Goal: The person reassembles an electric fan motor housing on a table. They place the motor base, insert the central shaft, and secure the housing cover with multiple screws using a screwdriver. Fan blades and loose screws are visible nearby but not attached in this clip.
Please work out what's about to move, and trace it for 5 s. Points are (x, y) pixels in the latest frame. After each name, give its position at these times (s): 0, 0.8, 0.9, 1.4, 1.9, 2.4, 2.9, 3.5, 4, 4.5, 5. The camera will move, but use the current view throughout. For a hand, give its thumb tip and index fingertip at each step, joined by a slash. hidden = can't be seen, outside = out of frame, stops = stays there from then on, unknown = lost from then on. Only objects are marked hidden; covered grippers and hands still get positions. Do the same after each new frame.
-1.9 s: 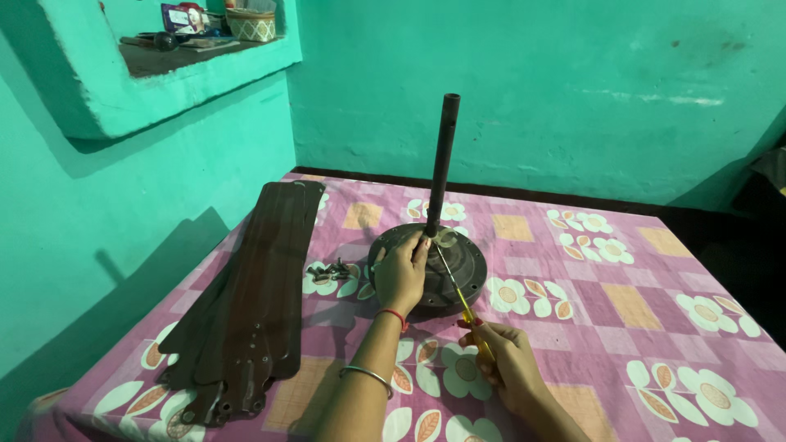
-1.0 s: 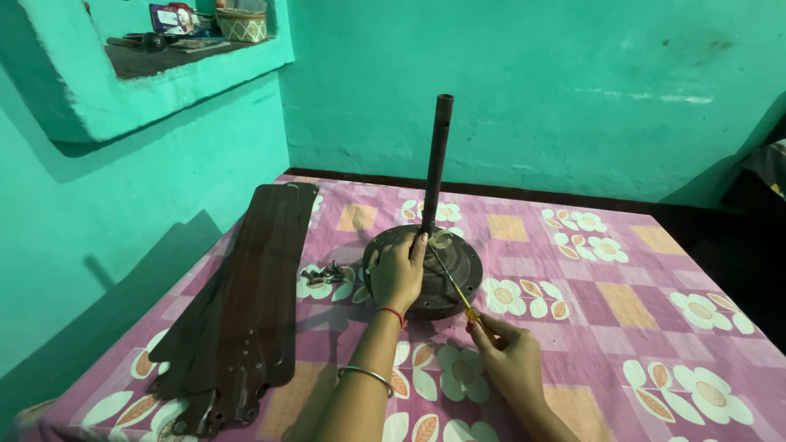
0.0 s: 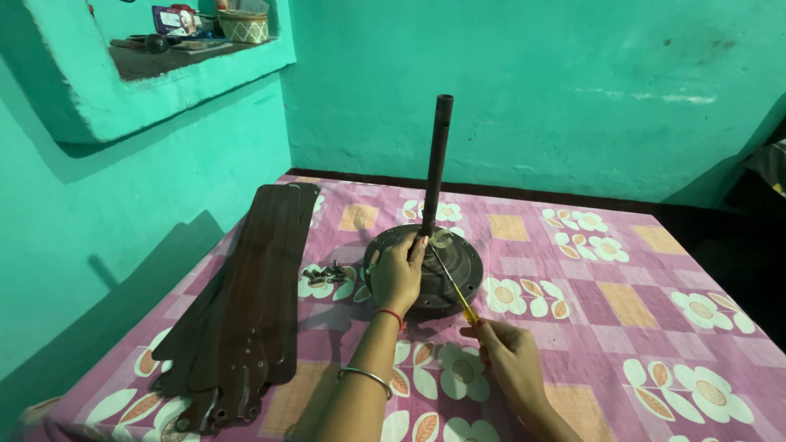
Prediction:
yellow-handled screwdriver: (467, 308) (467, 310) (464, 310) (463, 308) (462, 309) (460, 308) (468, 306) (466, 304) (468, 306) (472, 305) (508, 297)
small beige plastic connector clip: (440, 239) (440, 239) (440, 239) (440, 239) (440, 239) (440, 239) (440, 239) (440, 239) (440, 239) (441, 242) (451, 259)
left hand: (424, 240)/(424, 235) (425, 241)/(424, 238) (424, 240)/(424, 238) (425, 240)/(423, 236) (424, 240)/(422, 235) (425, 239)/(423, 236) (425, 241)/(423, 238) (425, 241)/(423, 237) (427, 243)/(423, 237) (421, 245)/(417, 236) (435, 269)/(432, 253)
right hand: (476, 321)/(469, 322) (479, 324)/(474, 320) (476, 324)/(462, 334) (477, 327)/(464, 330) (479, 328)/(462, 332) (471, 327)/(456, 337) (474, 326)/(481, 310) (472, 325)/(481, 306) (479, 323)/(480, 311) (480, 328)/(489, 312) (499, 324)/(499, 319)

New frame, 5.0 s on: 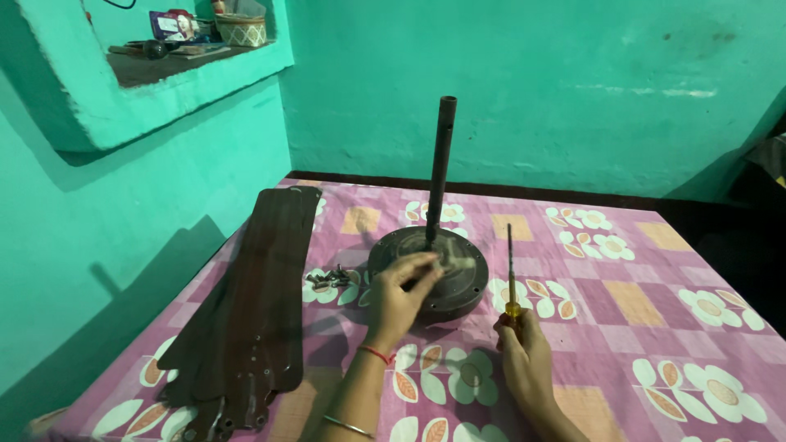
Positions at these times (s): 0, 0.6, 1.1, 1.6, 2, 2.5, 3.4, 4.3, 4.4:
yellow-handled screwdriver: (512, 298) (519, 297) (514, 300) (523, 305) (512, 312) (510, 315) hidden (517, 309) (517, 309)
small beige plastic connector clip: (454, 262) (451, 264) (348, 279) (341, 283) stops
small dark screw: hidden hidden (503, 365) (503, 365) (417, 321) (328, 274) hidden hidden hidden
left hand: (438, 272)/(435, 256) (443, 274)/(440, 259) (340, 275)/(336, 272) (490, 321)/(487, 319) (501, 337)/(498, 329) (325, 277)/(321, 283) (352, 269)/(347, 261) (449, 246)/(432, 225) (453, 239)/(433, 219)
right hand: (504, 326)/(503, 321) (509, 321)/(519, 309) (511, 325)/(521, 316) (519, 323)/(525, 306) (515, 323)/(526, 310) (514, 325)/(515, 303) (481, 267)/(492, 264) (464, 304)/(466, 325) (466, 271)/(463, 281)

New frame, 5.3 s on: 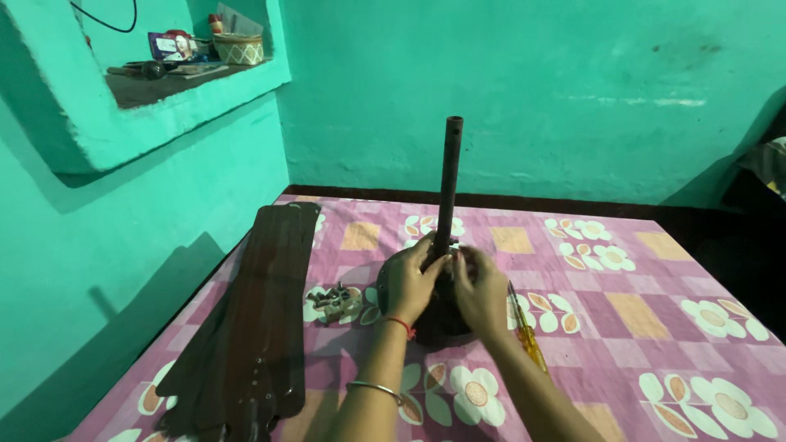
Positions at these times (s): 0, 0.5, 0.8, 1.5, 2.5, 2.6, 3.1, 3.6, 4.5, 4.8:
left hand: (450, 257)/(444, 233) (449, 253)/(436, 238) (452, 250)/(439, 245) stops
right hand: (458, 258)/(461, 252) (458, 236)/(452, 239) (459, 240)/(452, 238) (462, 243)/(459, 235) (460, 242)/(457, 239) (458, 244)/(459, 235) (457, 244)/(457, 237) (463, 244)/(463, 231) stops

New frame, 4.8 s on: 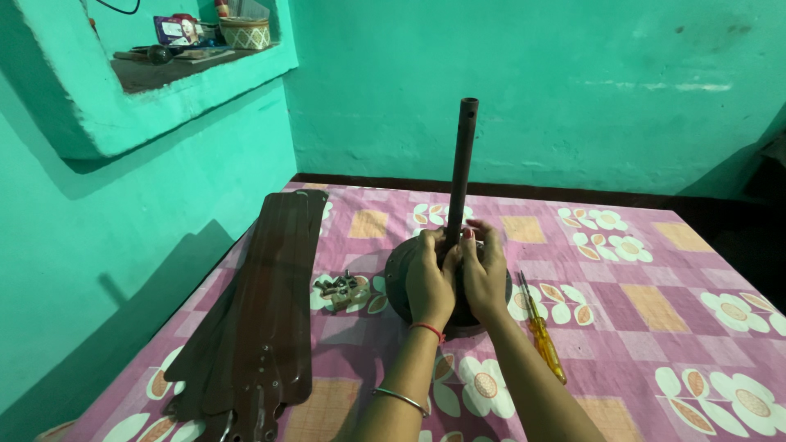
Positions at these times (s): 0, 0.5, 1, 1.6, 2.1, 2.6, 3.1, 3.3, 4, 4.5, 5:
left hand: (455, 246)/(445, 237) (454, 245)/(444, 237) (455, 245)/(445, 237) (448, 238)/(445, 237) (443, 233)/(443, 228) stops

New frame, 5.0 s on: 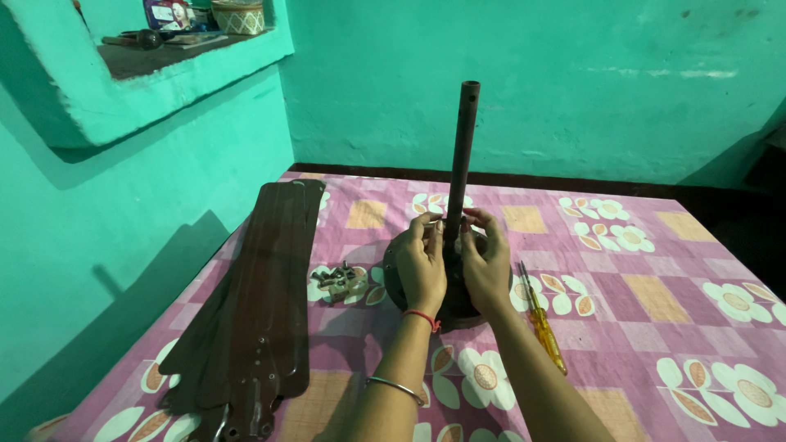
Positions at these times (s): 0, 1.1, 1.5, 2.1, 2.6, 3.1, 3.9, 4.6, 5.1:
long metal bolt: (438, 222) (436, 222) (436, 221) (436, 222) (436, 222) (410, 220) (335, 247) (324, 265) hidden
left hand: (439, 224)/(437, 217) (438, 222)/(435, 216) (438, 222)/(435, 216) (438, 223)/(435, 216) (438, 223)/(435, 216) (403, 225)/(403, 225) (327, 245)/(324, 243) (324, 260)/(323, 262) (326, 268)/(324, 271)
right hand: (463, 228)/(466, 210) (462, 225)/(461, 215) (462, 222)/(459, 215) (464, 227)/(466, 208) (467, 227)/(462, 215) (485, 220)/(479, 216) (413, 266)/(397, 248) (354, 266)/(356, 258) (359, 271)/(355, 265)

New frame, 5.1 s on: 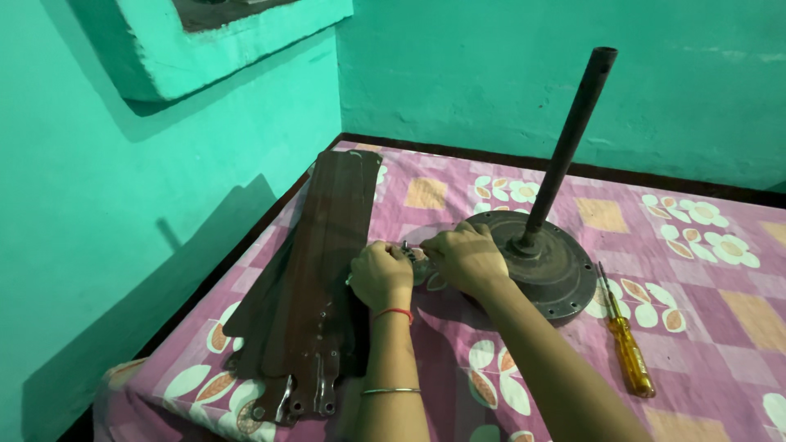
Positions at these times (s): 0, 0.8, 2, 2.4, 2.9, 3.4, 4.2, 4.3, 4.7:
dark motor cover with rod: (527, 242) (527, 242) (535, 235) (558, 225) (677, 290) (713, 339) (751, 289) (747, 284) (746, 280)
left hand: (393, 248)/(391, 250) (464, 232)/(457, 223) (432, 238)/(452, 232) (444, 226)/(444, 226) (646, 314)/(594, 221) (674, 323)/(669, 255) (752, 221)/(740, 216) (746, 211)/(735, 205) (711, 241)/(679, 199)
right hand: (430, 255)/(425, 248) (574, 222)/(575, 211) (562, 177)/(542, 216) (663, 149)/(597, 195) outside/(758, 250) outside outside outside outside

